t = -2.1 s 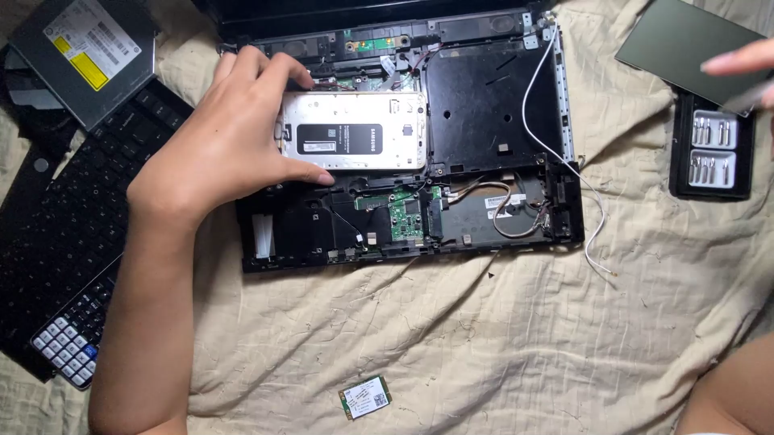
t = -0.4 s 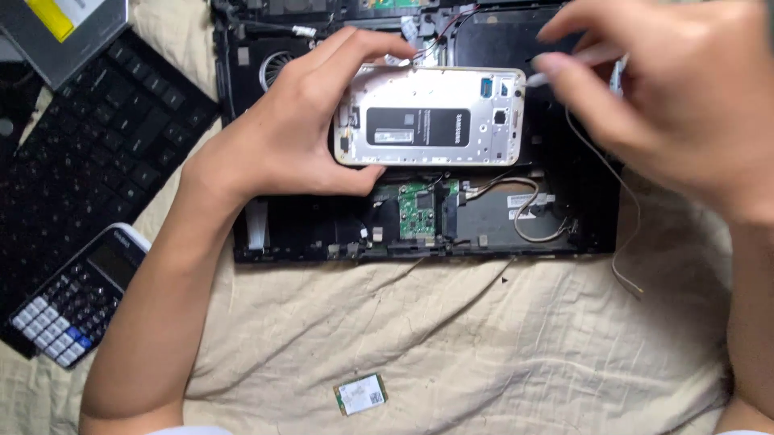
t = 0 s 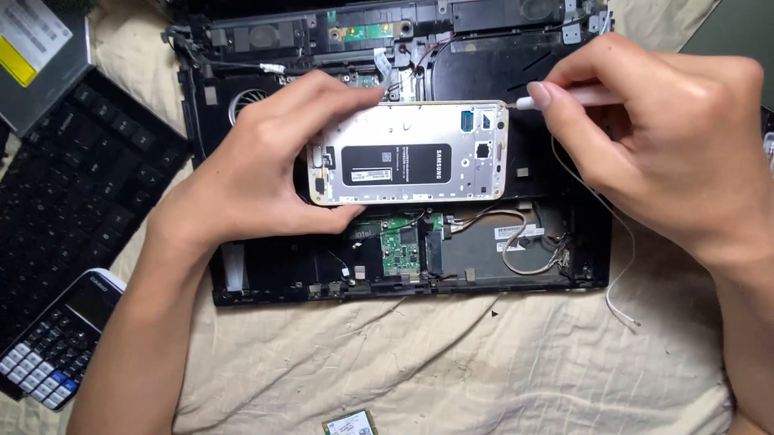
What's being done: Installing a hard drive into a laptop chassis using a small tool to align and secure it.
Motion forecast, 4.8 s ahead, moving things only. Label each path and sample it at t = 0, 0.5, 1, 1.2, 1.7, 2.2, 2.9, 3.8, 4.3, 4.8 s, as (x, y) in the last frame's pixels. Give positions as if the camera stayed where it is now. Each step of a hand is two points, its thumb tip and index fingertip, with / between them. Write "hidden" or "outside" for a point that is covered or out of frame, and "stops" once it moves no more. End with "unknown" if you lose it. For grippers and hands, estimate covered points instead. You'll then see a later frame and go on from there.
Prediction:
white precision screwdriver: (580, 97) (576, 89) (576, 88) (578, 77) (557, 79) (558, 71) (558, 68) (554, 63) (552, 68) (548, 76)
right hand: (542, 80)/(561, 102) (537, 75)/(556, 93) (532, 68)/(560, 87) (523, 44)/(556, 80) (503, 58)/(515, 60) (523, 57)/(553, 65) (522, 57)/(548, 73) (526, 69)/(551, 72) (533, 33)/(547, 49) (528, 42)/(549, 55)

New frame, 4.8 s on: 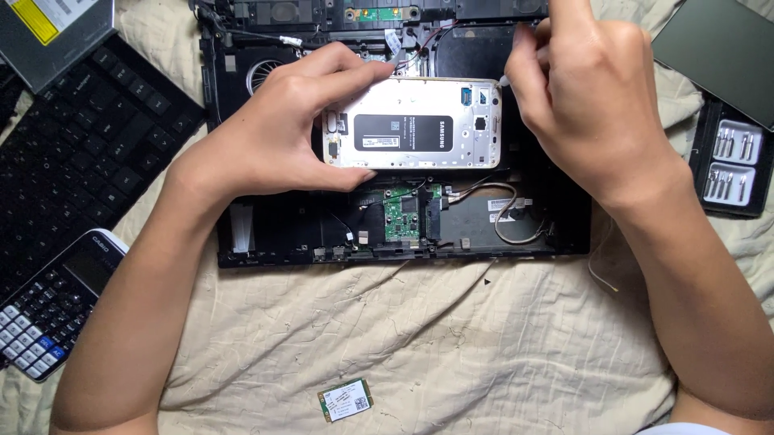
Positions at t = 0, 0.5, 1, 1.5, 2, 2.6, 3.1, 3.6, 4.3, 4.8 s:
white precision screwdriver: (542, 57) (543, 56) (537, 62) (531, 68) (537, 62) (562, 65) (563, 65) (555, 60) (554, 60) (556, 69)
right hand: (525, 28)/(543, 38) (533, 33)/outside (513, 58)/(485, 25) (517, 68)/(504, 27) (520, 82)/(504, 21) (520, 60)/(519, 36) (524, 64)/(522, 50) (530, 69)/(516, 43) (524, 64)/(517, 52) (529, 75)/(516, 57)

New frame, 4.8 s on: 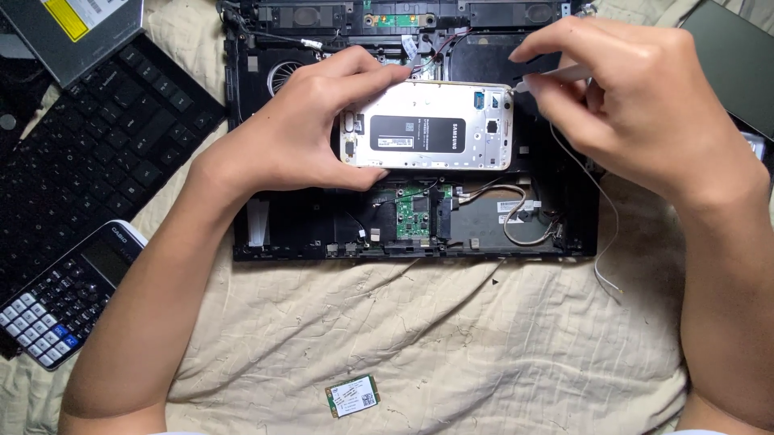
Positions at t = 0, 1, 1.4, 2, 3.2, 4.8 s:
white precision screwdriver: (566, 75) (574, 67) (574, 65) (655, 70) (535, 82) hidden
right hand: (539, 80)/(528, 63) (539, 73)/(538, 52) (537, 70)/(539, 53) outside/(661, 52) (529, 83)/(526, 82) unknown

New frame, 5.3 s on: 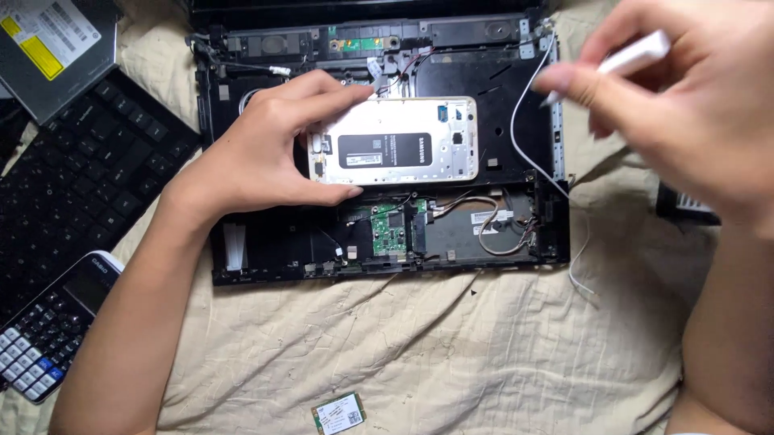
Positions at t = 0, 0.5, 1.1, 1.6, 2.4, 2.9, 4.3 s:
white precision screwdriver: (614, 64) hidden hidden (523, 181) (483, 172) (479, 181) (492, 174)
right hand: (535, 79)/(582, 75) outside outside (504, 199)/(446, 187) (457, 175)/(436, 172) (439, 226)/(467, 214) (464, 182)/(469, 172)

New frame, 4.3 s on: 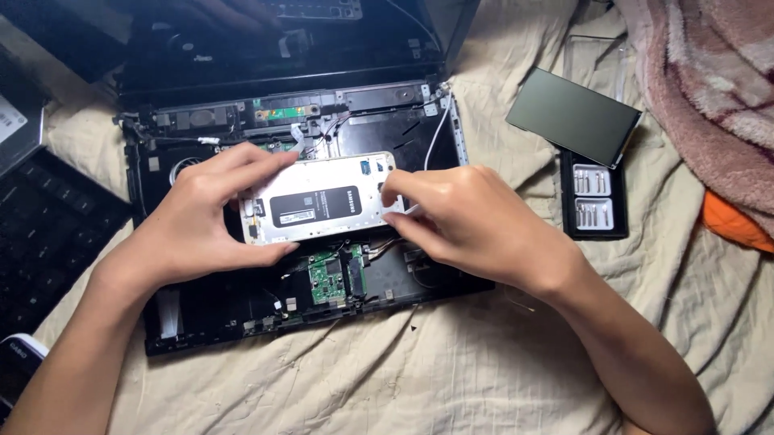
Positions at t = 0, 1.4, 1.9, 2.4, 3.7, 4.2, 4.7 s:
white precision screwdriver: (411, 210) hidden hidden hidden (401, 180) (408, 189) (416, 199)
right hand: (388, 219)/(392, 211) (388, 194)/(383, 180) (399, 195)/(375, 186) (403, 193)/(382, 190) (406, 180)/(392, 170) (405, 183)/(370, 186) (396, 204)/(365, 175)

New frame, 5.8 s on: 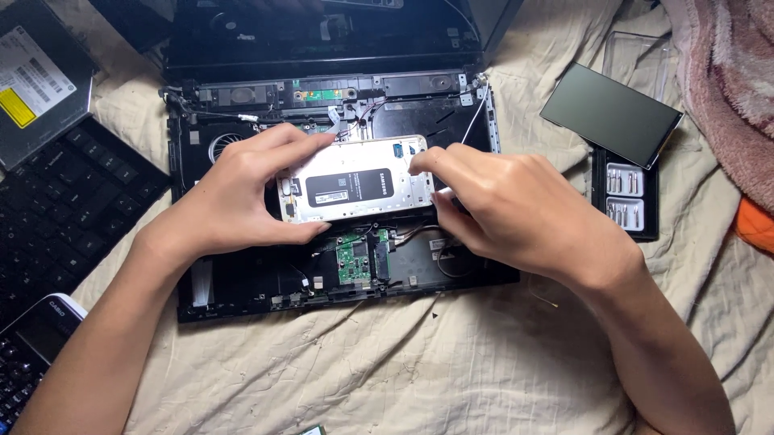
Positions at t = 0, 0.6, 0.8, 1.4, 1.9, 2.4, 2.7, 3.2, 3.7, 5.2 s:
right hand: (443, 200)/(420, 170) (428, 197)/(425, 175) (433, 196)/(432, 180) (435, 198)/(427, 192) (446, 198)/(424, 175) (448, 199)/(425, 174) (443, 194)/(426, 175) (444, 199)/(417, 169) (432, 198)/(423, 172) (438, 196)/(455, 199)

